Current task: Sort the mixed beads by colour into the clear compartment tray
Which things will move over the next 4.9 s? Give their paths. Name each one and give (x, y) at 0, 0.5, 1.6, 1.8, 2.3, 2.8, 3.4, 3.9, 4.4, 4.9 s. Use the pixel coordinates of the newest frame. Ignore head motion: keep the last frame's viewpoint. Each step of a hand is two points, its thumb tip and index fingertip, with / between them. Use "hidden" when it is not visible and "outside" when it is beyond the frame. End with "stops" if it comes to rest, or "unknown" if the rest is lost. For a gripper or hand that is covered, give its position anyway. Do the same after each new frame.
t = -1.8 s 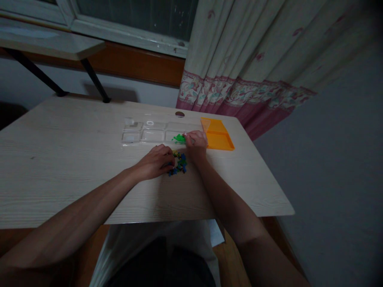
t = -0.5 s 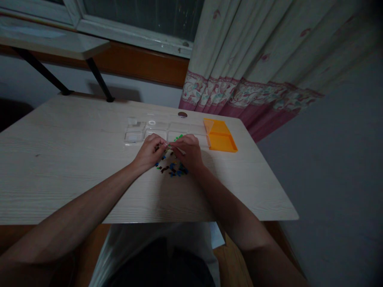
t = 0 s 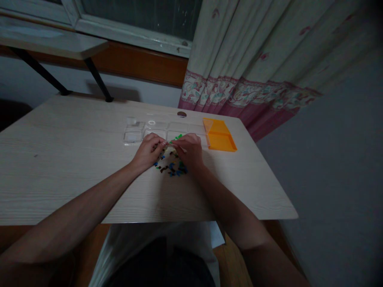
small green bead: (168, 143) (185, 136) hidden hidden hidden hidden hidden hidden hidden hidden
small green bead: hidden hidden hidden hidden hidden (177, 157) (167, 142) (167, 143) (186, 136) hidden
left hand: (166, 143)/(167, 145) (166, 143)/(168, 144) (176, 165)/(181, 161) (175, 163)/(178, 161) (175, 163)/(176, 161) (175, 158)/(175, 156) (166, 141)/(166, 144) (167, 142)/(165, 147) (166, 141)/(166, 145) (168, 144)/(169, 147)
right hand: (173, 144)/(172, 143) (186, 135)/(185, 136) (186, 134)/(184, 136) (185, 134)/(184, 136) (185, 134)/(184, 136) (184, 134)/(182, 136) (170, 145)/(167, 142) (171, 145)/(168, 144) (187, 135)/(185, 135) (187, 135)/(185, 134)

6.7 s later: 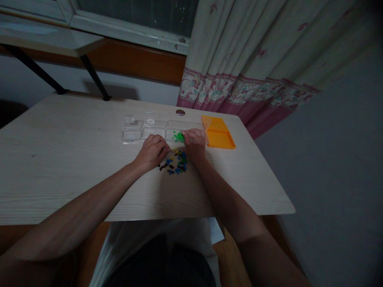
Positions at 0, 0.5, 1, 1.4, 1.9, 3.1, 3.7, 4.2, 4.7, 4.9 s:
small green bead: (171, 151) (164, 141) (165, 142) (184, 134) hidden hidden hidden hidden hidden hidden
small green bead: hidden hidden hidden hidden hidden hidden hidden (177, 147) (166, 138) (167, 137)
left hand: (169, 150)/(168, 150) (164, 139)/(163, 143) (166, 140)/(165, 145) (163, 139)/(166, 142) (164, 140)/(166, 143) (173, 153)/(177, 150) (178, 153)/(180, 151) (176, 148)/(175, 147) (165, 136)/(162, 140) (166, 135)/(162, 141)
right hand: (184, 133)/(181, 133) (167, 145)/(165, 141) (169, 144)/(167, 144) (185, 133)/(184, 134) (185, 132)/(184, 132) (186, 132)/(184, 133) (185, 131)/(183, 133) (185, 132)/(182, 133) (170, 142)/(168, 138) (168, 143)/(167, 139)

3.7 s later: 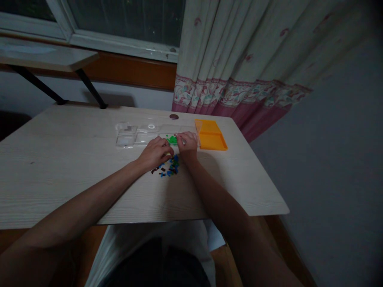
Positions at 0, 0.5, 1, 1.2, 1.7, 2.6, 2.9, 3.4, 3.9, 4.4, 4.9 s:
small green bead: hidden (169, 150) (158, 141) (158, 141) (158, 143) hidden hidden hidden hidden hidden hidden
left hand: (170, 156)/(172, 154) (168, 151)/(167, 151) (157, 140)/(154, 144) (157, 139)/(154, 145) (159, 141)/(156, 148) (158, 144)/(158, 148) (167, 161)/(174, 159) (171, 165)/(173, 164) (166, 162)/(170, 162) (167, 163)/(168, 161) (161, 147)/(161, 147)
right hand: (177, 135)/(175, 137) (176, 135)/(174, 137) (161, 146)/(160, 142) (159, 147)/(159, 143) (161, 146)/(159, 146) (179, 135)/(176, 135) (179, 135)/(177, 135) (179, 135)/(176, 135) (179, 135)/(176, 135) (179, 135)/(176, 136) (173, 137)/(171, 138)

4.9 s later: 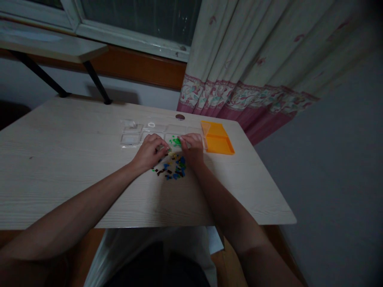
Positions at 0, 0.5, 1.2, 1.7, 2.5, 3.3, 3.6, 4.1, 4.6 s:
small green bead: (169, 147) (167, 144) (181, 138) hidden hidden hidden hidden hidden hidden
left hand: (168, 148)/(167, 148) (165, 143)/(164, 145) (164, 142)/(164, 145) (166, 144)/(166, 147) (175, 166)/(180, 166) (176, 168)/(178, 165) (177, 166)/(175, 164) (169, 149)/(168, 151) (166, 143)/(164, 148)
right hand: (181, 138)/(178, 139) (169, 147)/(168, 145) (182, 138)/(180, 139) (186, 137)/(183, 137) (185, 137)/(182, 137) (185, 137)/(182, 137) (185, 137)/(182, 138) (180, 139)/(178, 139) (168, 147)/(167, 144)

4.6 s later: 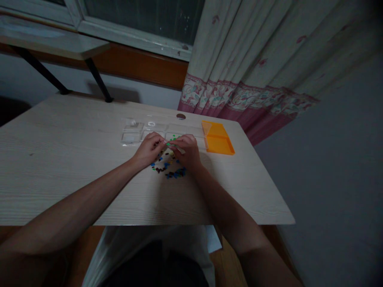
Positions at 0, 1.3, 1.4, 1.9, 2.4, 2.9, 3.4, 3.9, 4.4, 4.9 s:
small green bead: hidden hidden hidden hidden hidden hidden hidden (167, 142) (167, 144) (182, 138)
left hand: (167, 142)/(164, 147) (171, 149)/(171, 151) (173, 154)/(176, 153) (176, 165)/(183, 164) (175, 166)/(178, 161) (177, 167)/(179, 163) (178, 162)/(177, 162) (166, 141)/(164, 145) stops
right hand: (169, 146)/(168, 143) (186, 136)/(184, 138) (186, 136)/(185, 137) (186, 136)/(185, 137) (186, 136)/(184, 137) (186, 136)/(184, 138) (186, 136)/(184, 137) (171, 144)/(170, 141) (169, 146)/(168, 145) (182, 138)/(181, 138)

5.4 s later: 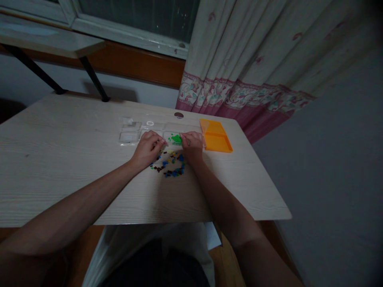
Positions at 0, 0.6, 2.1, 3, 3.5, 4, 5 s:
left hand: (164, 141)/(165, 144) (172, 165)/(174, 161) (164, 141)/(164, 143) (166, 143)/(169, 143) (178, 165)/(184, 163) (176, 165)/(179, 162) (167, 142)/(166, 143)
right hand: (182, 136)/(180, 136) (182, 136)/(179, 136) (168, 144)/(166, 143) (183, 134)/(179, 133) (186, 133)/(181, 133) (185, 133)/(181, 133) (180, 135)/(176, 135)

